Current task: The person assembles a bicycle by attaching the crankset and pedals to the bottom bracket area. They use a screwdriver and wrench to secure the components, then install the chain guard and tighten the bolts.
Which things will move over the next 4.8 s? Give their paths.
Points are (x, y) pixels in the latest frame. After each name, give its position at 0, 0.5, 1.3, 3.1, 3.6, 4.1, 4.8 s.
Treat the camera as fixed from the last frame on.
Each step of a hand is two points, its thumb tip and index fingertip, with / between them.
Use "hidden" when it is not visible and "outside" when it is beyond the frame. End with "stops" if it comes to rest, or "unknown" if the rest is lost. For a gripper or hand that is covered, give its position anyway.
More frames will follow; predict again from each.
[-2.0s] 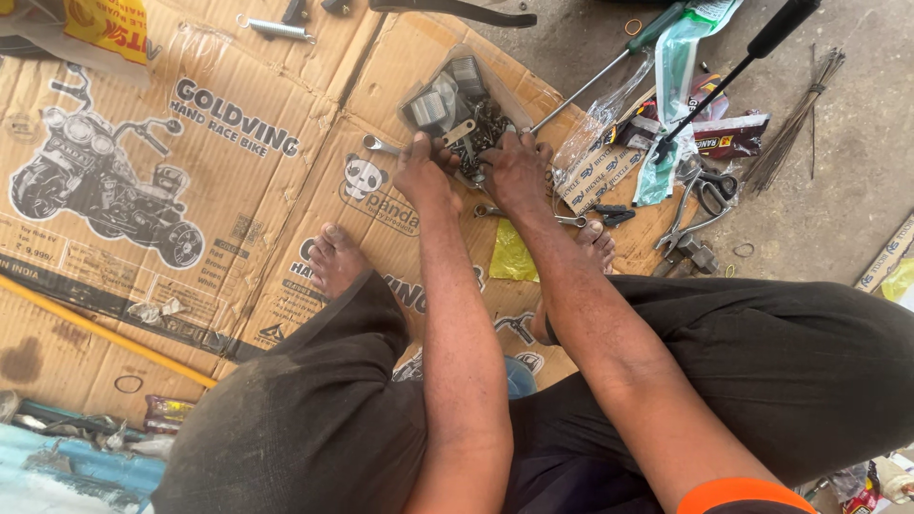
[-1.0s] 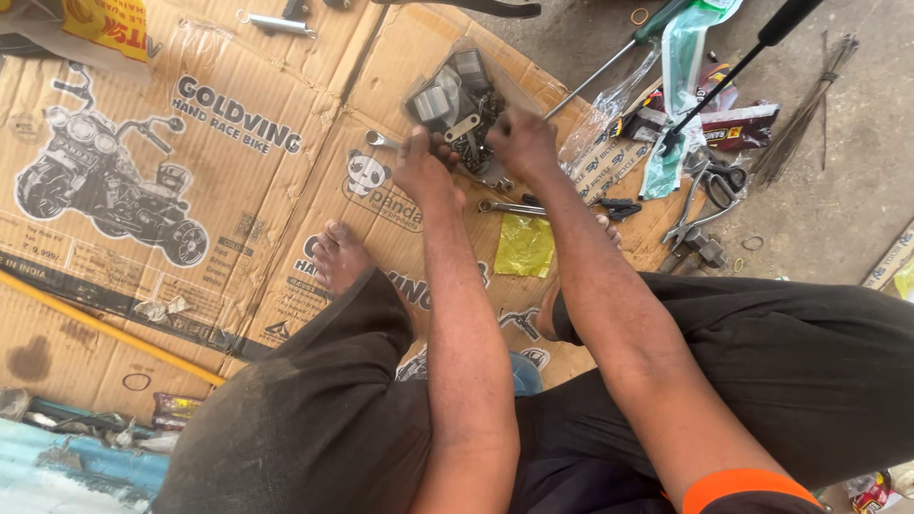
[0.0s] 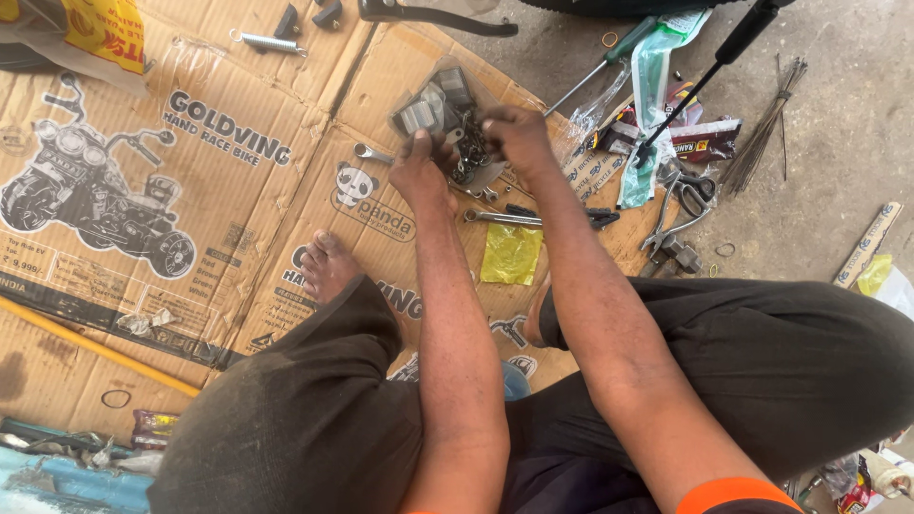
clear water bottle with grey lid: hidden hidden hidden hidden (816, 447) (685, 359) (360, 33)
clear plastic bag: hidden hidden hidden hidden (806, 453) (685, 350) (357, 30)
left hand: (415, 108)/(423, 106) (423, 105)/(439, 103) (384, 120)/(396, 117) outside outside outside (220, 39)/(341, 49)
right hand: (467, 110)/(458, 104) (464, 152)/(464, 154) (461, 164)/(469, 162) unknown

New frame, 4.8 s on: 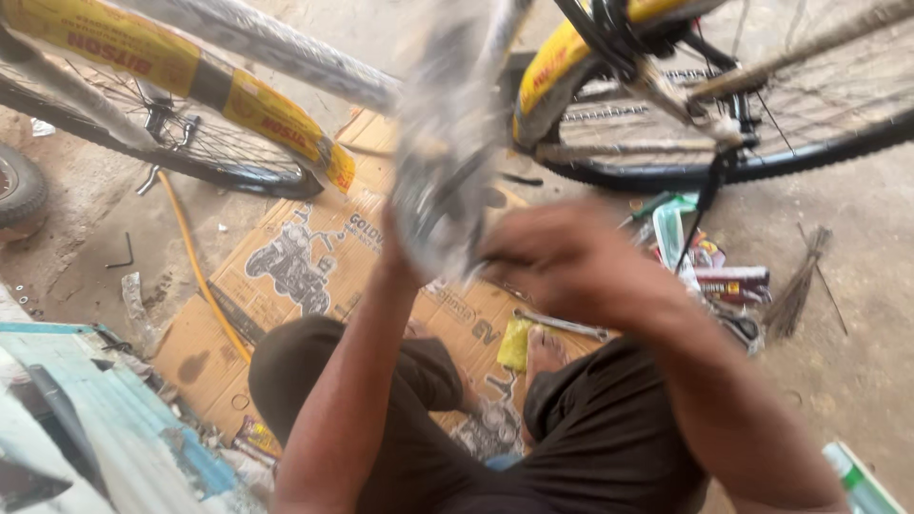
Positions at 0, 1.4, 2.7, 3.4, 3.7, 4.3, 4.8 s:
clear water bottle with grey lid: (446, 157) (449, 171) (443, 178) (472, 156) (401, 144) (382, 99) (355, 97)
black bottle cage: (446, 214) (446, 201) (461, 197) (476, 176) (448, 170) (400, 138) (384, 128)
clear plastic bag: (446, 157) (444, 154) (408, 189) (419, 156) (372, 157) (348, 125) (356, 125)
left hand: (399, 169)/(445, 177) (410, 176)/(434, 192) (445, 166)/(415, 144) (498, 215)/(448, 140) (407, 149)/(375, 113) (427, 154)/(395, 137) (451, 171)/(426, 142)
right hand: (503, 271)/(497, 266) (497, 118)/(488, 140) (480, 128)/(475, 140) (559, 74)/(516, 79) (503, 105)/(498, 136) (467, 141)/(448, 177) (467, 146)/(461, 171)

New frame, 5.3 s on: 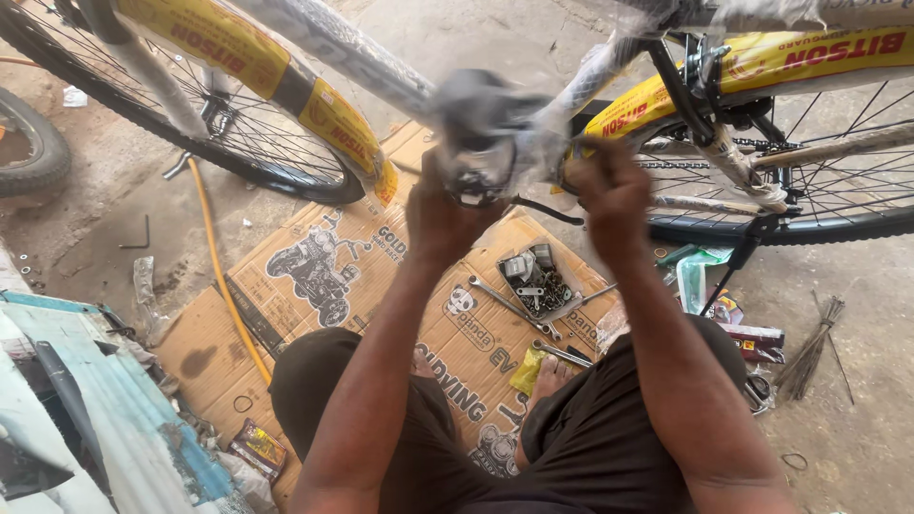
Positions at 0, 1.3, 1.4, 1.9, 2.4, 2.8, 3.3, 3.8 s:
clear water bottle with grey lid: (478, 131) (541, 162) (534, 165) (545, 163) (565, 161) (544, 177) (558, 184) (558, 188)
black bottle cage: (478, 171) (506, 188) (505, 192) (512, 189) (469, 208) (462, 218) (497, 318) (480, 311)
clear plastic bag: (526, 150) (503, 342) stops
left hand: (507, 195)/(464, 162) (434, 163)/(473, 176) (442, 163)/(477, 196) (453, 159)/(477, 208) (421, 168)/(433, 198) (469, 223)/(453, 223) (510, 275)/(494, 269) (531, 319)/(528, 312)
right hand: (558, 176)/(565, 151) (615, 160)/(608, 153) (604, 162)/(598, 157) (621, 152)/(610, 154) (633, 154)/(637, 148) (605, 167)/(608, 162) (583, 186)/(610, 164) (574, 197)/(604, 174)

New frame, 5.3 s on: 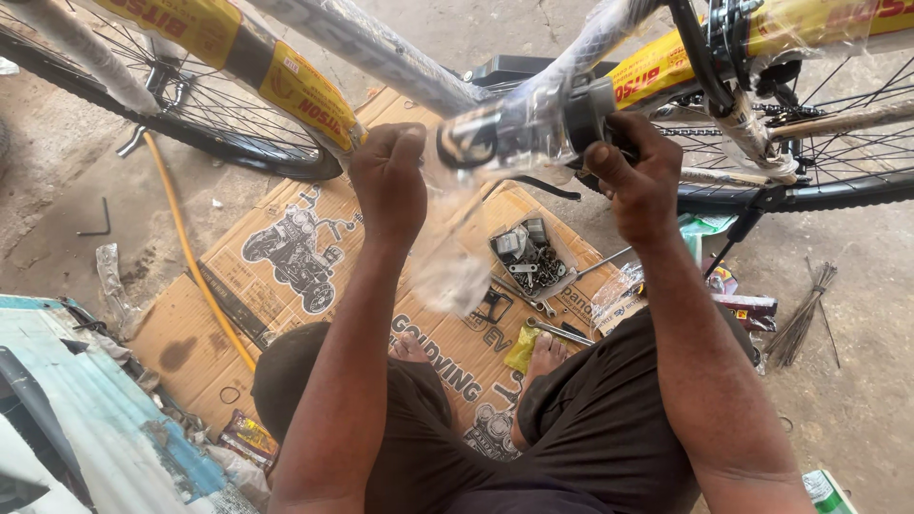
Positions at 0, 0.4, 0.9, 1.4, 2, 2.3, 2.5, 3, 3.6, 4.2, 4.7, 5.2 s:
clear water bottle with grey lid: (526, 128) (554, 122) (597, 100) (534, 124) (495, 231) (506, 224) (514, 205) (685, 207) (592, 172) (499, 178) (478, 206) (494, 228)
clear plastic bag: (446, 250) (437, 228) (475, 181) (456, 192) (415, 231) (423, 197) (429, 168) (475, 140) (458, 131) (442, 133) (476, 193) (514, 216)
left hand: (413, 134)/(425, 138) (416, 128)/(417, 137) (416, 123)/(421, 130) (409, 118)/(406, 135) (373, 166)/(364, 164) (400, 167)/(383, 174) (405, 150)/(390, 163) (447, 172)/(431, 179) (444, 160)/(433, 157) (412, 143)/(411, 147) (466, 170)/(466, 159) (487, 180)/(483, 171)
right hand: (600, 150)/(593, 131) (629, 149)/(630, 130) (716, 123)/(675, 112) (604, 156)/(605, 123) (555, 218)/(551, 183) (551, 220)/(550, 179) (579, 211)/(571, 169) (790, 193)/(751, 145) (691, 184)/(677, 140) (548, 213)/(559, 155) (478, 233)/(497, 184) (497, 217)/(516, 165)

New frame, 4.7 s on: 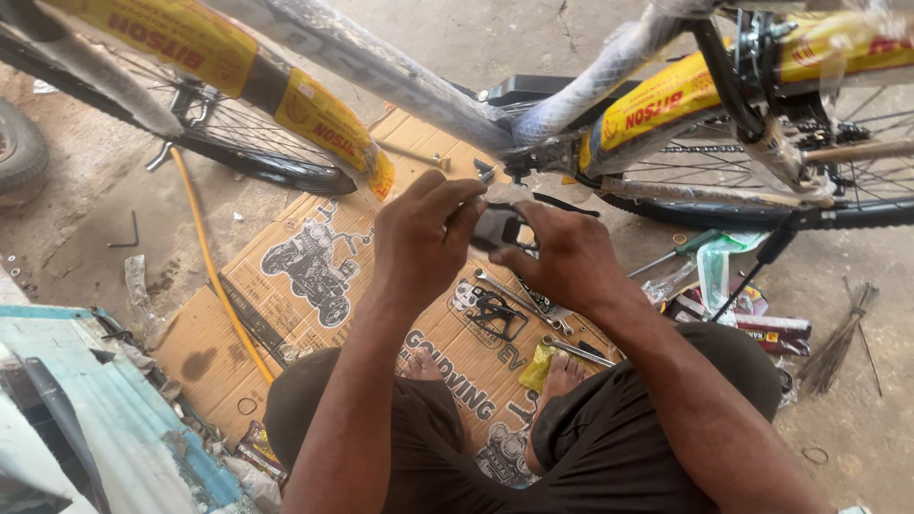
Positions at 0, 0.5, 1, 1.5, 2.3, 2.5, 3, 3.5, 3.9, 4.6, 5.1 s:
clear water bottle with grey lid: (493, 231) (508, 255) (495, 236) (543, 216) (495, 229) (486, 231) (480, 217) (470, 207) (492, 217) (470, 215) (478, 196)
clear plastic bag: (486, 243) (511, 266) (501, 242) (547, 214) (514, 226) (504, 223) (483, 210) (479, 191) (505, 202) (478, 207) (486, 190)
left hand: (479, 199)/(479, 188) (501, 209)/(497, 198) (484, 198)/(479, 193) (503, 225)/(481, 168) (493, 182)/(487, 182) (486, 176)/(476, 180) (458, 158)/(451, 167) (442, 146)/(436, 161) (477, 164)/(472, 163) (440, 151)/(445, 155) (449, 164)/(451, 131)
right hand: (492, 258)/(512, 208) (512, 243)/(532, 190) (528, 220)/(533, 208) (579, 176)/(580, 186) (578, 213)/(558, 185) (552, 210)/(540, 202) (503, 243)/(507, 209) (504, 227)/(515, 225) (583, 169)/(611, 173) (553, 189)/(522, 172) (534, 178)/(529, 186)

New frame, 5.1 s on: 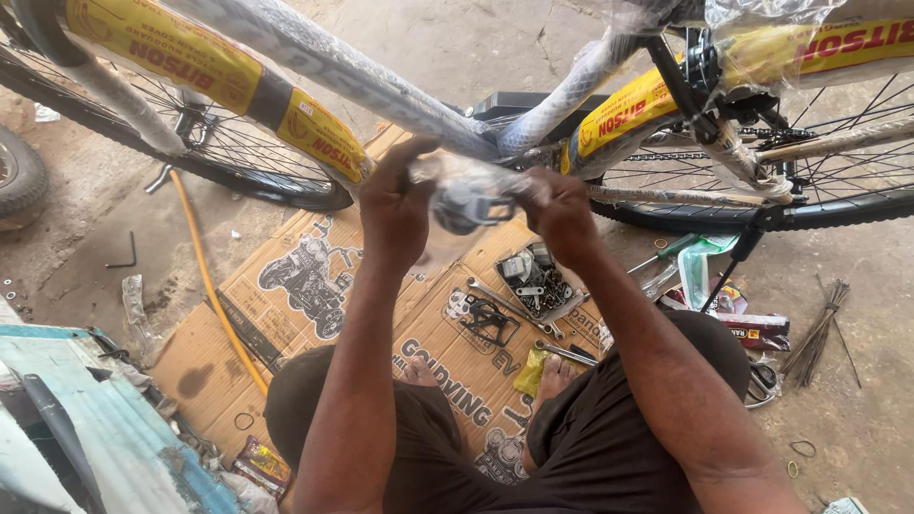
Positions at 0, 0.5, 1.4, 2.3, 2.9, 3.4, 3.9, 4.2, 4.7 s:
clear water bottle with grey lid: (464, 203) (535, 183) (495, 211) (495, 209) (481, 246) (516, 271) (502, 325) (456, 342) (456, 342)
clear plastic bag: (471, 197) (551, 184) (516, 212) (508, 208) (481, 251) (513, 265) (498, 314) (455, 317) (455, 317)
left hand: (435, 173)/(437, 142) (510, 225)/(483, 152) (463, 193)/(457, 176) (469, 192)/(462, 180) (461, 197)/(452, 200) (470, 185)/(467, 193) (438, 170)/(481, 190) (463, 179)/(482, 192) (503, 200)/(498, 196)
right hand: (516, 185)/(512, 193) (583, 161)/(590, 167) (523, 223)/(519, 197) (517, 216)/(527, 203) (496, 238)/(506, 237) (532, 256)/(536, 244) (524, 207)/(517, 189) (529, 184)/(517, 184) (531, 185)/(521, 173)

